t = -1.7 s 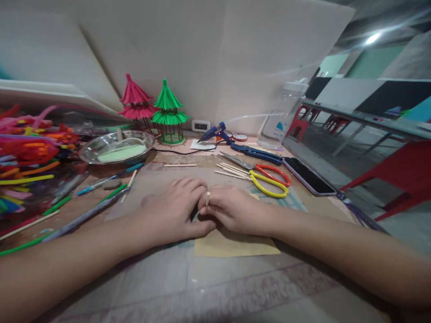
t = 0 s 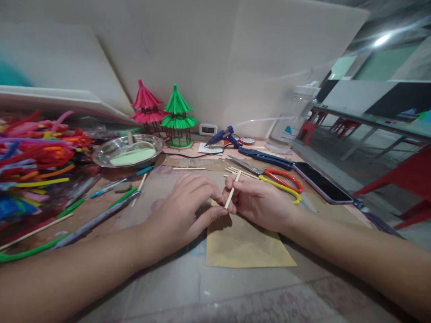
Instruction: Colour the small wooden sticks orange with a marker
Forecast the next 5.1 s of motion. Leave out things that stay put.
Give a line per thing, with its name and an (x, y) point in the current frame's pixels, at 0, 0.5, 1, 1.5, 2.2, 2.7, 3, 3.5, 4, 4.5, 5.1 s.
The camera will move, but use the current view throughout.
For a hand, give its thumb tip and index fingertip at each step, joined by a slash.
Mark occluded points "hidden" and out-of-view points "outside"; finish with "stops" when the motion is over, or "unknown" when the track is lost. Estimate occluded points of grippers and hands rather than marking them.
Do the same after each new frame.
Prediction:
small wooden stick: (232, 190) (233, 192) (236, 192) (252, 182) (240, 188) (239, 191) (235, 193) (234, 195) (233, 196) (233, 196) (240, 182)
left hand: (227, 209)/(224, 209) (223, 213)/(219, 214) (222, 214)/(223, 215) (222, 234)/(223, 207) (220, 234)/(221, 213) (221, 235)/(220, 213) (220, 234)/(221, 213) (221, 236)/(220, 214) (220, 236)/(220, 214) (220, 235)/(220, 214) (223, 216)/(222, 210)
right hand: (230, 183)/(230, 190) (223, 200)/(226, 208) (228, 192)/(225, 198) (233, 188)/(239, 206) (230, 194)/(232, 202) (229, 197)/(231, 205) (229, 197)/(230, 206) (228, 198)/(229, 207) (229, 199)/(228, 208) (227, 199)/(228, 208) (238, 174)/(238, 187)

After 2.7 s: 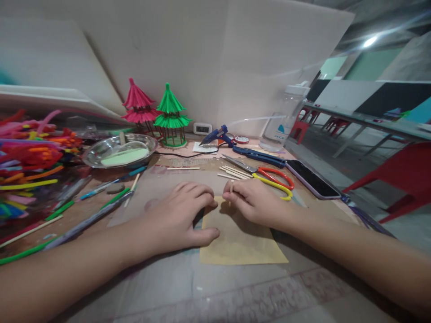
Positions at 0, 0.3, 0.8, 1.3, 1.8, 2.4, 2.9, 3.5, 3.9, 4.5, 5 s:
small wooden stick: (231, 189) (228, 191) (226, 193) (226, 194) (225, 194) (231, 180) (227, 185) (234, 187) (236, 187) stops
small wooden stick: (183, 169) (183, 169) (183, 169) (183, 169) (183, 169) (183, 169) (183, 169) (182, 172) (227, 193) (220, 221) (218, 219)
left hand: (214, 232)/(214, 211) (214, 232)/(214, 212) (214, 233)/(213, 212) (213, 234)/(213, 212) (214, 233)/(213, 212) (216, 214)/(215, 208) (216, 208)/(218, 213) (172, 172)/(172, 177) (215, 209)/(214, 221) (213, 200)/(215, 200) (210, 195)/(208, 204)
right hand: (221, 195)/(224, 203) (221, 195)/(223, 204) (220, 196)/(222, 205) (221, 198)/(221, 206) (219, 197)/(221, 206) (229, 173)/(230, 185) (227, 175)/(227, 188) (232, 177)/(233, 179) (223, 195)/(217, 204) (213, 215)/(223, 232) (212, 217)/(219, 231)

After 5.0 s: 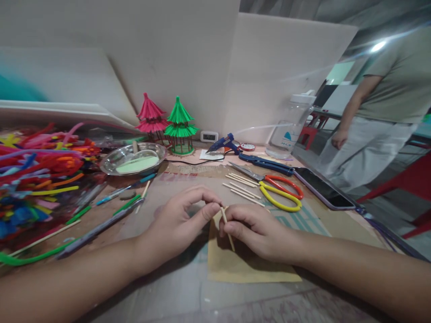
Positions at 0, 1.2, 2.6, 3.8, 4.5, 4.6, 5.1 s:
small wooden stick: (228, 229) (229, 229) (235, 207) (232, 200) (231, 200) (231, 207) (237, 197)
left hand: (219, 204)/(217, 213) (212, 208)/(211, 213) (220, 236)/(224, 217) (220, 236)/(222, 218) (219, 237)/(221, 219) (219, 237)/(220, 222) (230, 218)/(228, 220)
right hand: (221, 226)/(227, 241) (223, 223)/(226, 242) (227, 212)/(228, 219) (225, 210)/(226, 218) (226, 210)/(227, 219) (224, 214)/(226, 224) (235, 189)/(235, 199)

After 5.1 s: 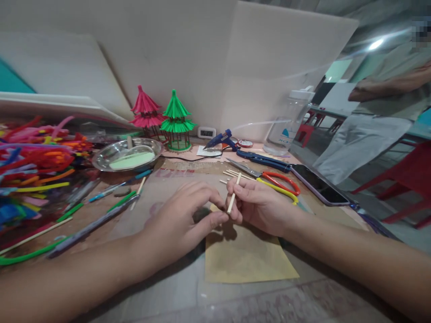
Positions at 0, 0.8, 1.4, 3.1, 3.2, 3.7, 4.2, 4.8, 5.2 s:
small wooden stick: (138, 193) (138, 193) (138, 193) hidden hidden (221, 222) (226, 222) (227, 213) (227, 212)
left hand: (227, 214)/(225, 215) (228, 219)/(226, 219) (218, 210)/(220, 219) (148, 186)/(140, 190) (150, 181)/(142, 187) (219, 202)/(217, 216) (219, 194)/(220, 216) (226, 206)/(230, 219) (225, 205)/(227, 224)
right hand: (233, 184)/(232, 195) (235, 189)/(237, 195) (233, 191)/(236, 195) (237, 185)/(241, 188) (238, 183)/(241, 188) (214, 227)/(216, 234) (214, 229)/(226, 234) (217, 229)/(226, 232) (215, 230)/(223, 231)

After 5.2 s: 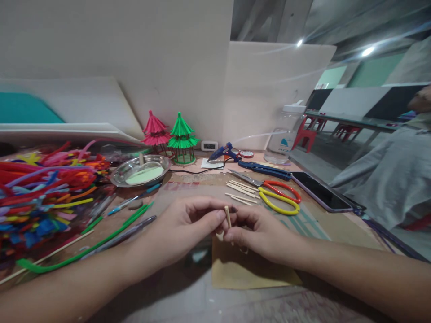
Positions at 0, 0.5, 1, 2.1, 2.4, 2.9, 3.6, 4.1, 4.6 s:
small wooden stick: (228, 219) (229, 218) (229, 219) (223, 222) (236, 217) (231, 228) (234, 246) (233, 253) (236, 219)
left hand: (228, 214)/(230, 231) (222, 208)/(227, 202) (228, 214)/(229, 216) (221, 194)/(216, 205) (228, 256)/(227, 223) (227, 263)/(226, 227) (226, 263)/(226, 223) stops
right hand: (221, 237)/(228, 238) (219, 236)/(235, 237) (220, 239)/(234, 241) (217, 234)/(223, 234) (229, 228)/(233, 234) (225, 246)/(230, 255) (229, 261)/(232, 275) (228, 274)/(230, 284) (227, 231)/(233, 240)

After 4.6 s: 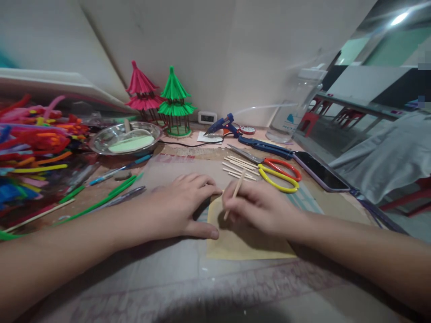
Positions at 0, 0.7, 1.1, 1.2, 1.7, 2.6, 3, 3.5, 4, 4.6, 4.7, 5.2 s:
small wooden stick: (234, 194) (237, 181) (235, 189) (234, 190) (233, 166) (261, 206) (264, 208) (262, 217) (262, 219) (259, 211) (261, 215) (261, 218)
yellow sandpaper sheet: (245, 231) (245, 231) (245, 231) (245, 231) (245, 231) (227, 226) stops
left hand: (218, 237)/(221, 198) (232, 211)/(229, 214) (226, 209)/(225, 218) (226, 210)/(223, 218) (229, 217)/(225, 219) (224, 225)/(241, 214) stops
right hand: (223, 205)/(229, 215) (229, 180)/(231, 192) (218, 201)/(226, 205) (216, 207)/(226, 209) (237, 181)/(227, 183) (250, 210)/(252, 220) (251, 216)/(254, 227) (250, 219)/(252, 231) (250, 222)/(253, 235) (248, 223)/(253, 235) stops

